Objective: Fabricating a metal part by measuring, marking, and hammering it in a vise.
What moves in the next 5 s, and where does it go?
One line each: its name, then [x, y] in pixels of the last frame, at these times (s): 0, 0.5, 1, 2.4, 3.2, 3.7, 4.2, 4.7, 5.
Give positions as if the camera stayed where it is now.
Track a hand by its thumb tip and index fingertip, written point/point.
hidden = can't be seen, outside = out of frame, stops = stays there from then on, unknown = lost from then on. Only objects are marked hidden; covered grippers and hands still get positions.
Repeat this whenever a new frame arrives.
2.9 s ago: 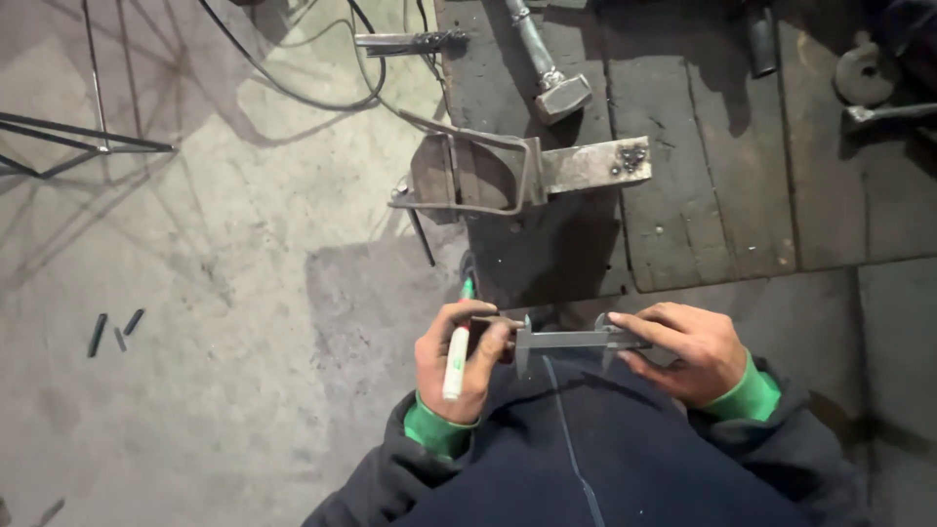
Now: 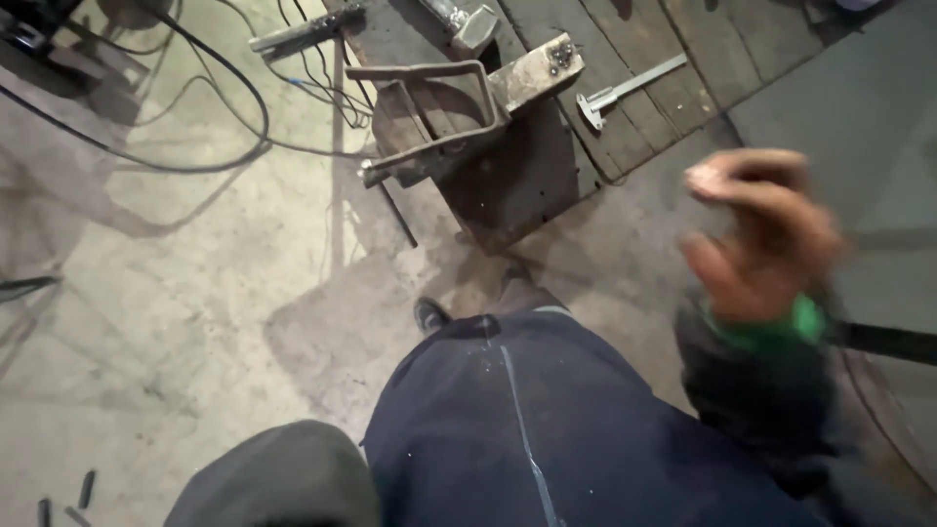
white and red marker with green cap: hidden hidden [497, 266] [557, 172] [558, 164] stops
U-shaped bent steel strip: [483, 100] [483, 100] [483, 100] [483, 100] [452, 85] [461, 142] [441, 162] [438, 168] [432, 162]
right hand: [710, 232]/[717, 196] outside outside/[921, 253] [587, 157]/[583, 159] [466, 85]/[450, 58] [474, 164]/[477, 149] [459, 172]/[468, 169] [457, 187]/[460, 175] [451, 175]/[452, 159]

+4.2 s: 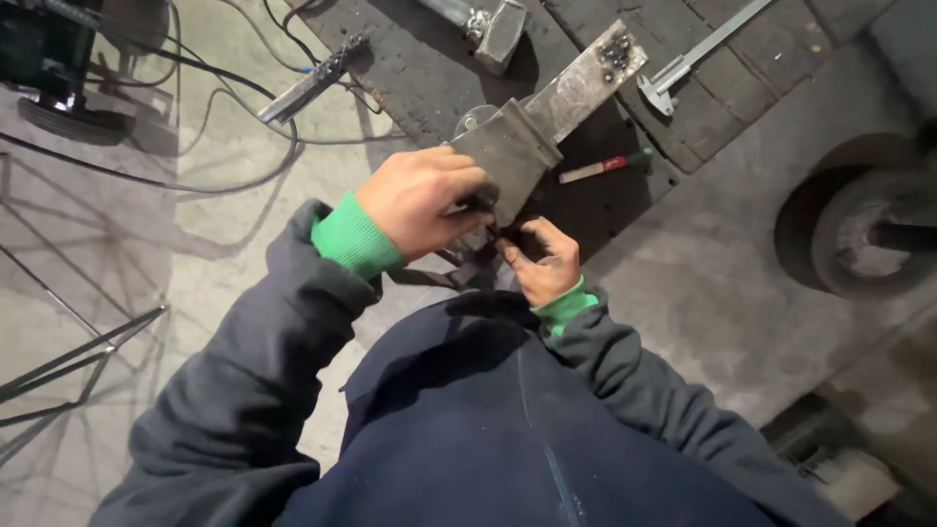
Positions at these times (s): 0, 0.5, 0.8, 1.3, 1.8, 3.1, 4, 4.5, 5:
U-shaped bent steel strip: [480, 256] [478, 254] [475, 252] [478, 236] [446, 250] [453, 250] [484, 245] [496, 236] [496, 236]
steel vise handle rod: hidden hidden hidden hidden hidden [369, 187] [372, 212] [387, 230] [401, 252]
left hand: [483, 224]/[484, 196] [485, 229]/[489, 201] [488, 226]/[495, 196] [480, 217]/[496, 187] [427, 290]/[437, 282] [295, 141]/[320, 150] [316, 175]/[341, 171] [337, 177]/[366, 201] [363, 204]/[384, 220]
right hand: [500, 242]/[510, 237] [500, 245]/[501, 229] [491, 241]/[490, 221] [491, 226]/[494, 215] [488, 230]/[489, 222] [492, 236]/[492, 227] [501, 244]/[504, 235] [527, 244]/[538, 209] [493, 256]/[454, 162]

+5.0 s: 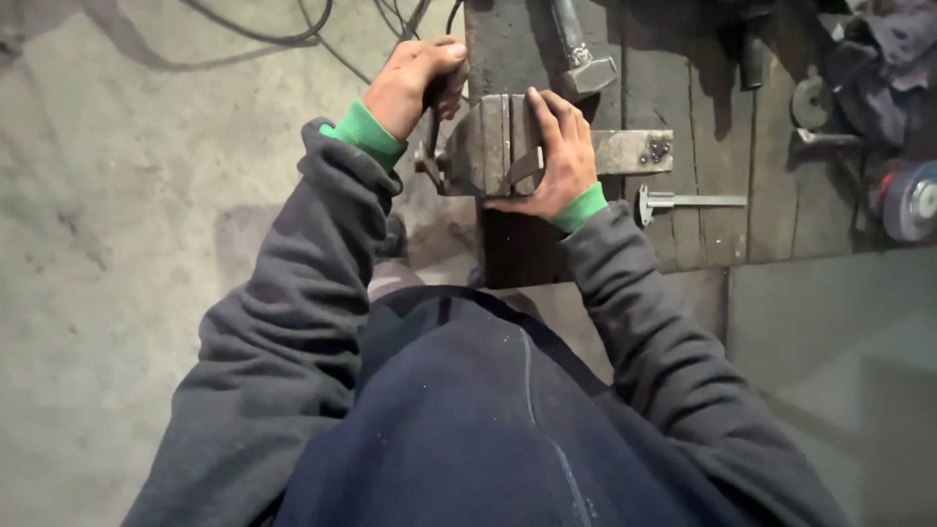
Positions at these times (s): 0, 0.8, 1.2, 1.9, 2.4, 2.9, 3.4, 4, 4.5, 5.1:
U-shaped bent steel strip: [512, 179] [543, 159] [562, 146] [466, 128] [453, 129] [439, 150] [492, 176] stops
steel hammer with pipe handle: [577, 47] [577, 47] [577, 47] [577, 47] [577, 47] [577, 47] [560, 18] [639, 160] [475, 314] [319, 17]
steel vise handle rod: [435, 123] [427, 96] stops
left hand: [452, 47]/[451, 80] [569, 84]/[597, 74] [625, 63]/[637, 73] [607, 80]/[602, 121] [595, 76]/[593, 110] [586, 84]/[586, 115] [548, 134]/[542, 105] [563, 272]/[567, 180] [493, 350]/[480, 341] [325, 78]/[316, 45]
right hand: [489, 198]/[536, 88] [515, 201]/[529, 94] [522, 188]/[540, 87] [539, 127]/[533, 70] [538, 114]/[524, 78] [545, 142]/[543, 62] [550, 103]/[585, 46] [825, 238]/[726, 149] [586, 237]/[548, 231] [431, 244]/[439, 195]

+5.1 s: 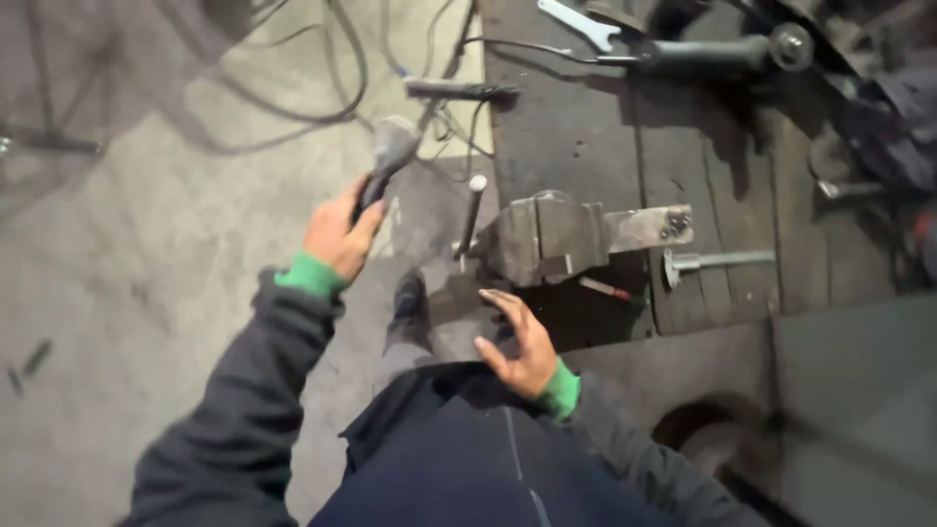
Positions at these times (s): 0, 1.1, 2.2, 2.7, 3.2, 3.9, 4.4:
U-shaped bent steel strip: [524, 274] [522, 286] [505, 288] [507, 288] [507, 287] [502, 293] [506, 299]
steel hammer with pipe handle: [381, 164] [513, 137] stops
steel vise handle rod: [471, 217] [477, 220] [453, 197] [452, 197] [445, 255] [462, 247] [462, 247]
left hand: [385, 210]/[376, 180] [511, 183]/[504, 187] [421, 185]/[432, 148] [423, 203]/[445, 162] [429, 275]/[444, 256] [476, 290]/[478, 268] [478, 297]/[476, 276]
right hand: [479, 344]/[485, 299] [469, 289]/[479, 258] [465, 288]/[475, 259] [462, 290]/[475, 260] [461, 290]/[474, 260] [503, 308]/[517, 297] [547, 281]/[561, 282]

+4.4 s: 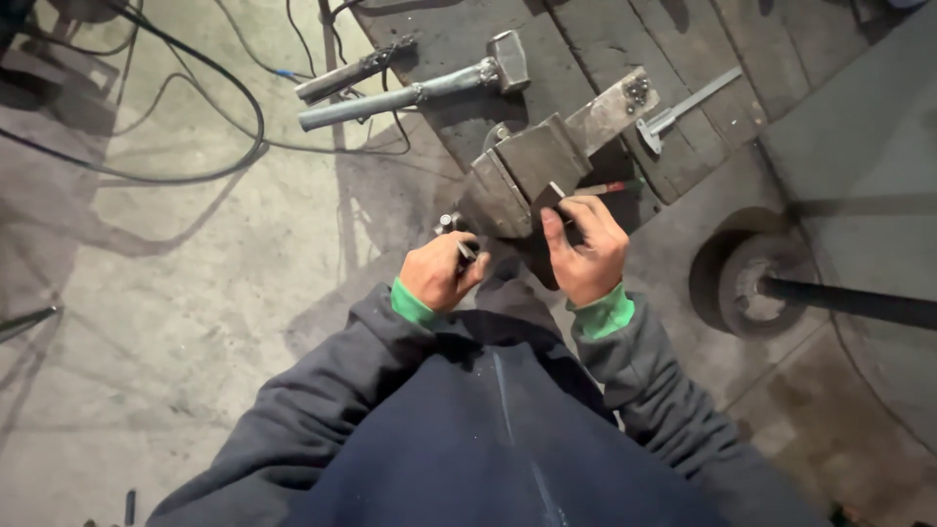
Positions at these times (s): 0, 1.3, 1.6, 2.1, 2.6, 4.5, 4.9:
U-shaped bent steel strip: [512, 246] [525, 256] [520, 249] [544, 274] [530, 275] [591, 131] [555, 228]
left hand: [486, 259]/[473, 240] [482, 256]/[475, 244] [487, 260]/[476, 245] [527, 318]/[524, 290] [518, 260]/[508, 198] unknown
right hand: [545, 209]/[557, 203] [554, 239]/[543, 222] [546, 248]/[546, 225] [560, 250]/[538, 234] [527, 251]/[507, 266] [577, 162]/[548, 181] [561, 199]/[537, 228]

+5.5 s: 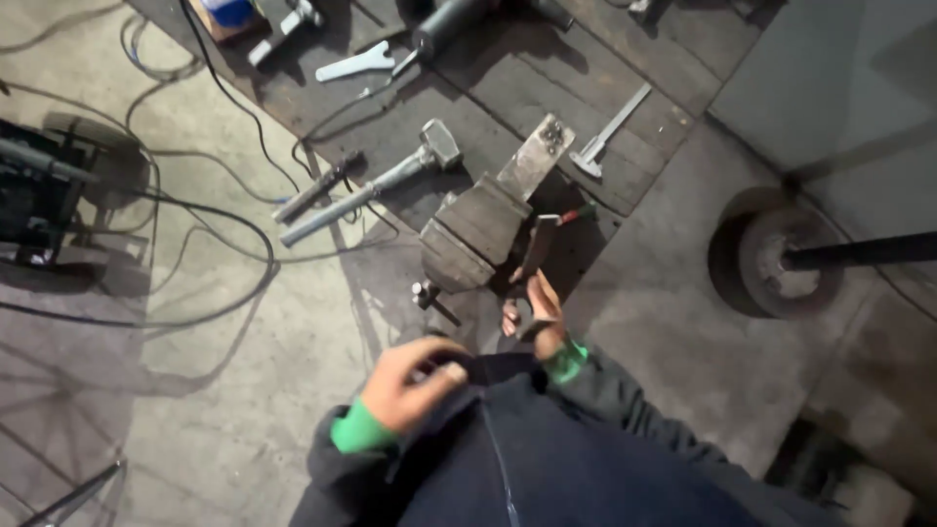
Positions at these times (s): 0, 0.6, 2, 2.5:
U-shaped bent steel strip: [527, 278] [479, 300] [475, 288] [477, 290]
left hand: [465, 381]/[470, 366] [447, 333]/[437, 320] [466, 316]/[448, 300] [465, 316]/[449, 303]
right hand: [535, 275]/[512, 279] [492, 284]/[495, 266] [488, 271]/[482, 261] [490, 279]/[487, 278]

